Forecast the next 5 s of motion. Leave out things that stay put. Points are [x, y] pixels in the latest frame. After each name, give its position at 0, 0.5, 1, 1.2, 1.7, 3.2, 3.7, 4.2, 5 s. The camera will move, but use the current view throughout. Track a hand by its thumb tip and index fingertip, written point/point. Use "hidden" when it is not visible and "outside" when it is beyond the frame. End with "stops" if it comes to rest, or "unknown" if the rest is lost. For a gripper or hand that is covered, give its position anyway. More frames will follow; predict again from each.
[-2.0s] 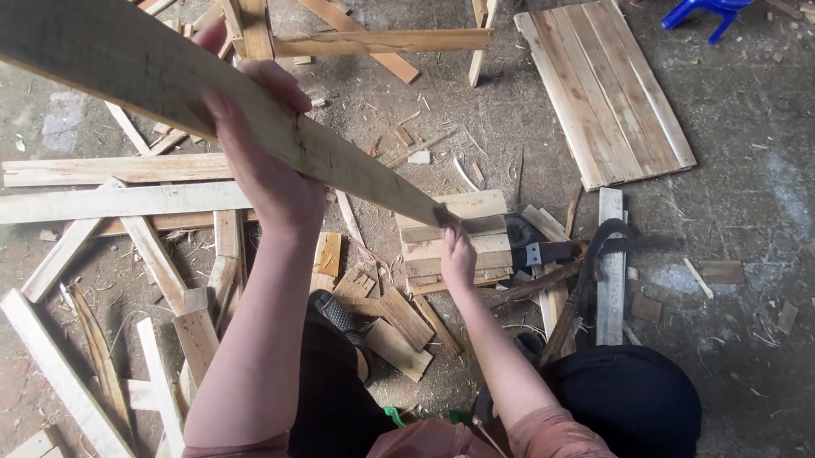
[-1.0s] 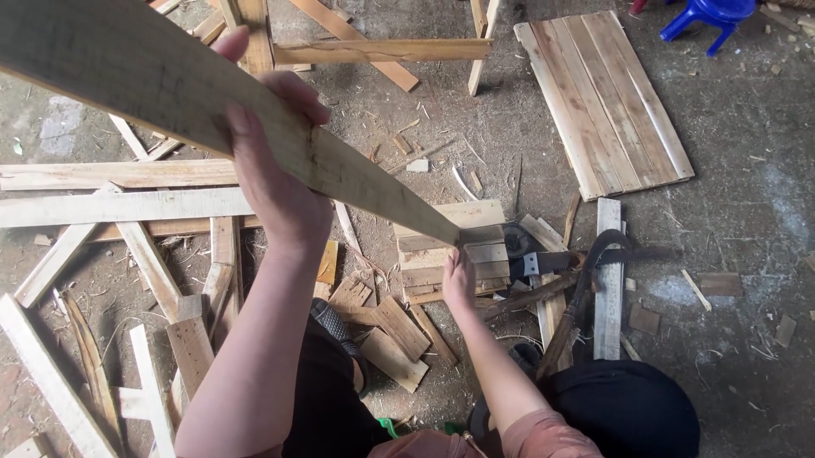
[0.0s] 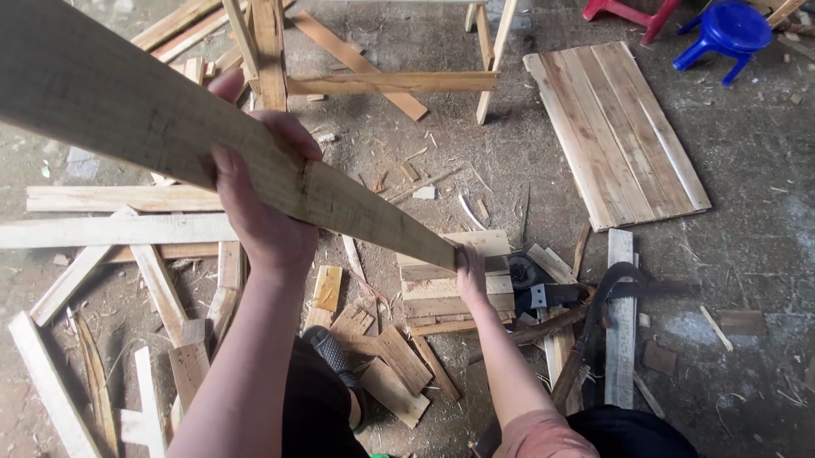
long wooden plank: [270, 172] [272, 177] [265, 161] [414, 156] [517, 96] [215, 159] [239, 209] [238, 228] [248, 198]
reddish-brown piece of sandpaper: [460, 258] [406, 256] [518, 246] [612, 195] hidden [455, 290] [426, 300] [403, 240] [418, 257]
left hand: [232, 151]/[246, 82] [235, 139]/[206, 91] [170, 163]/[223, 105] [234, 170]/[303, 135] [460, 204]/[387, 123] [296, 156]/[247, 142] [236, 257]/[292, 190] [235, 306]/[293, 210] [257, 248]/[280, 176]
right hand: [454, 253]/[449, 247] [406, 259]/[393, 220] [522, 213]/[508, 203] [634, 146]/[614, 142] [518, 134]/[544, 92] [441, 279]/[450, 272] [422, 229]/[418, 215] [399, 236]/[377, 222] [425, 248]/[401, 219]

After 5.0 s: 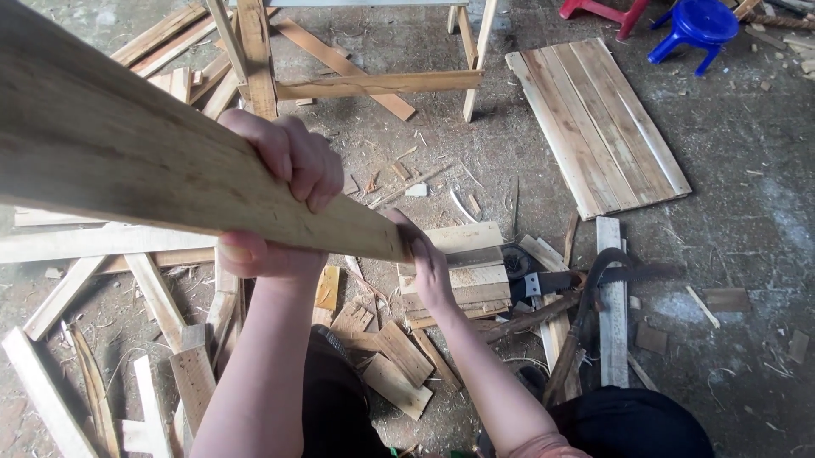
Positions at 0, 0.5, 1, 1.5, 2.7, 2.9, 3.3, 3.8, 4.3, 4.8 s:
long wooden plank: [242, 188] [212, 192] [303, 190] [323, 177] [256, 190] [267, 184] [335, 182] [340, 171] [326, 167] [299, 164]
reddish-brown piece of sandpaper: [405, 239] [418, 264] [394, 303] [401, 345] [437, 273] [438, 316] [438, 431] stops
hooked machete with wooden handle: [579, 318] [579, 318] [579, 318] [579, 318] [579, 318] [579, 318] [579, 318] [592, 324] [655, 326] outside
left hand: [253, 233]/[271, 168] [190, 202]/[219, 160] [249, 124]/[217, 71] [326, 134]/[304, 122] [157, 132]/[180, 102] [157, 126]/[209, 92] [265, 116]/[303, 90] [289, 104]/[333, 101] [277, 111]/[308, 84] [234, 108]/[237, 23]
right hand: [416, 243]/[391, 217] [430, 268]/[426, 264] [416, 241]/[407, 225] [427, 222]/[411, 199] [432, 260]/[426, 259] [433, 299]/[432, 297] [502, 274]/[503, 268] [582, 334]/[586, 349] [612, 331]/[613, 346] [774, 274]/[785, 207]

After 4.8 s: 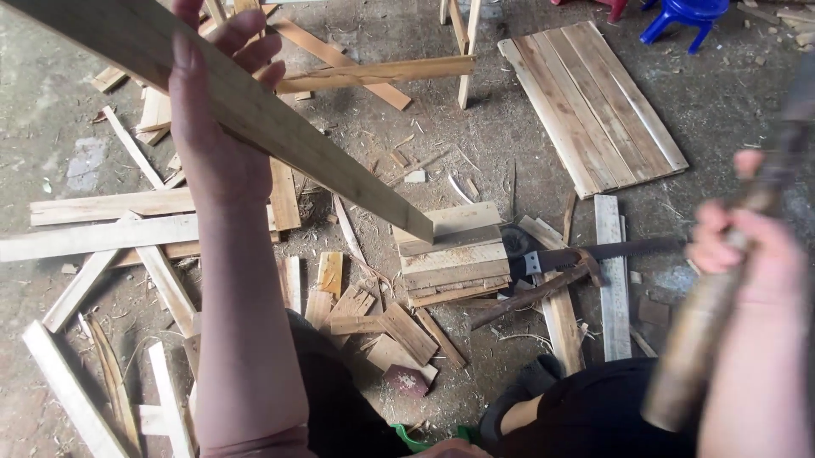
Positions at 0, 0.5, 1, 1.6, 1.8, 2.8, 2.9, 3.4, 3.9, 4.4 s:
long wooden plank: [261, 121] [244, 127] [241, 167] [234, 153] [240, 164] [232, 124] stops
hooked machete with wooden handle: [741, 235] [422, 263] [424, 264] [424, 274] [421, 282] [411, 275] [426, 264] [432, 267] [426, 270] [411, 275]
left hand: [189, 58]/outside [127, 58]/[153, 9] [61, 125]/[126, 70] [145, 138]/[146, 80] [77, 134]/[166, 94] [79, 39]/[143, 37] [62, 42]/[127, 37] [70, 39]/[127, 34] [74, 26]/[120, 24] [71, 53]/[89, 20]
right hand: [728, 229]/[738, 165] [430, 302]/[429, 272] [436, 305]/[433, 280] [434, 312]/[434, 307] [429, 321]/[432, 314] [419, 309]/[423, 309] [427, 297]/[429, 304] [431, 294]/[435, 305] [427, 299]/[430, 307] [413, 306]/[416, 306]

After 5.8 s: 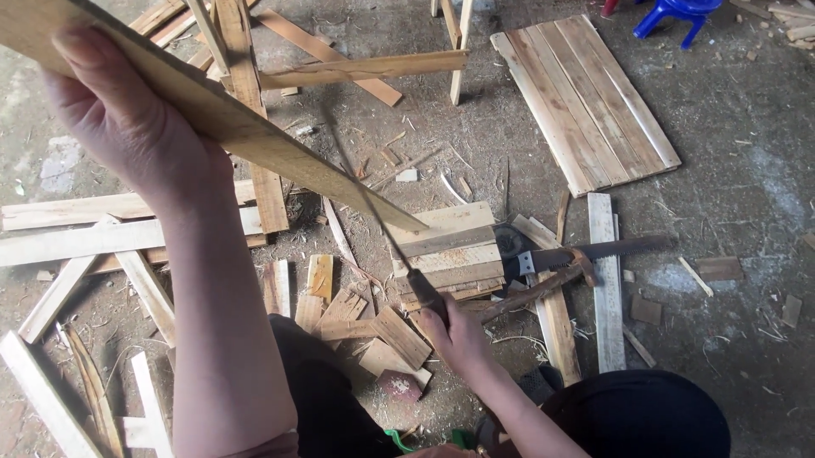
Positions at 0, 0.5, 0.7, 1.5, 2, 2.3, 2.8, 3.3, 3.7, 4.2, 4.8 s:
long wooden plank: [236, 130] [245, 133] [236, 138] [255, 108] [260, 106] [265, 116] [264, 107] [299, 77] [283, 86] [271, 108] [281, 118]
hooked machete with wooden handle: [419, 280] [419, 280] [441, 281] [424, 275] [428, 269] [431, 270] [424, 266] [428, 271] [433, 271] [422, 281] [425, 276]
left hand: [79, 65]/[109, 47] [79, 60]/[96, 18] [77, 62]/[102, 39] [186, 17]/outside [165, 41]/[239, 30] [159, 41]/[222, 34] [137, 36]/[221, 29] [311, 63]/[302, 53] [227, 12]/[232, 2] [175, 28]/[229, 27] [197, 50]/[243, 71]
right hand: [426, 312]/[428, 313] [427, 310]/[430, 314] [441, 304]/[439, 314] [427, 301]/[425, 312] [432, 305]/[436, 303] [436, 299]/[435, 309] [429, 295]/[429, 301] [432, 299]/[431, 311] [438, 301]/[435, 309] [429, 310]/[432, 309] [429, 305]/[431, 311]

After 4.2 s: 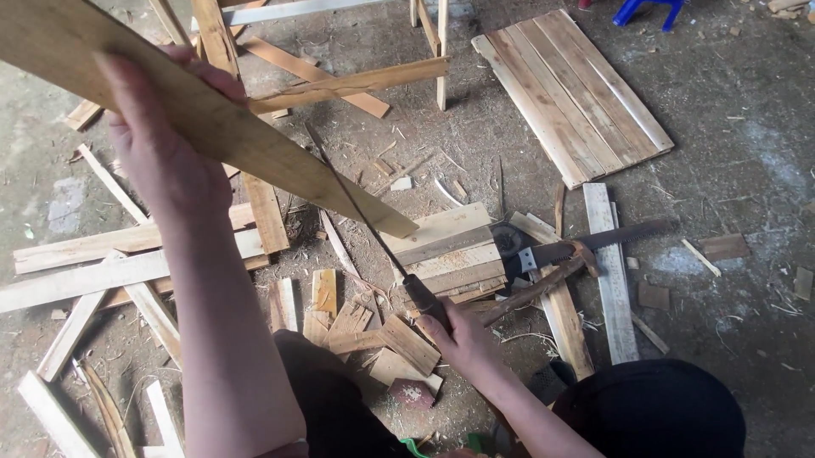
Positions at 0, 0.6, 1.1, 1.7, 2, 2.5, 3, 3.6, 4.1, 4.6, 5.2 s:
long wooden plank: [236, 134] [247, 142] [245, 147] [221, 153] [226, 151] [221, 161] [231, 151] [222, 150] [226, 146] [202, 167] [222, 151]
left hand: [127, 68]/[187, 60] [153, 85]/[206, 99] [138, 90]/[192, 101] [114, 102]/[174, 113] [125, 99]/[184, 111] [96, 101]/[149, 109] [129, 94]/[183, 110] [119, 93]/[175, 101] [117, 89]/[165, 90] [72, 109]/[121, 114] [109, 96]/[160, 102]

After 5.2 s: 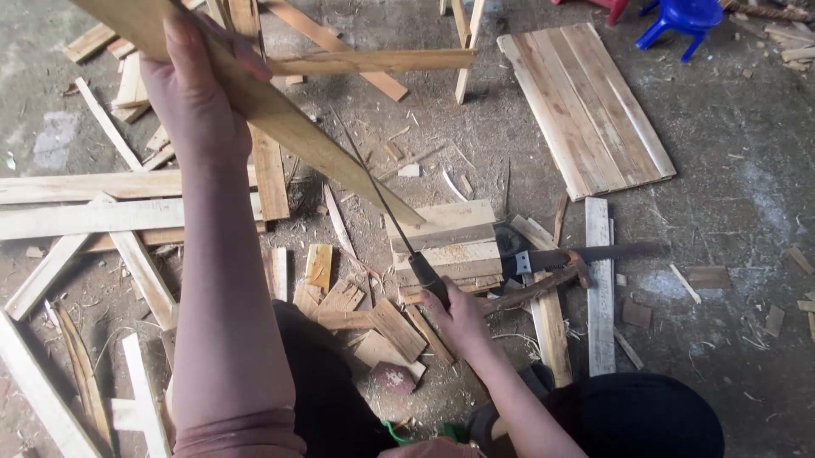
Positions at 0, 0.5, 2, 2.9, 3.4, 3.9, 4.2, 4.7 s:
long wooden plank: [270, 109] [276, 112] [267, 93] [306, 110] [379, 133] [375, 145] [372, 153] [219, 189]
hooked machete with wooden handle: [422, 266] [422, 260] [434, 262] [512, 262] [696, 296] [584, 303] [578, 304] [578, 315]
left hand: [172, 34]/[213, 49] [166, 22]/[211, 39] [237, 36]/[223, 2] [279, 62]/[308, 38] [402, 107]/[403, 105] [387, 109]/[372, 101] [375, 116]/[362, 109] [184, 171]/[200, 181]
right hand: [422, 294]/[430, 298] [423, 288]/[426, 296] [430, 285]/[429, 294] [510, 263]/[498, 274] [676, 302]/[674, 303] [600, 325]/[604, 324] [597, 312]/[597, 308] [653, 272]/[643, 250]

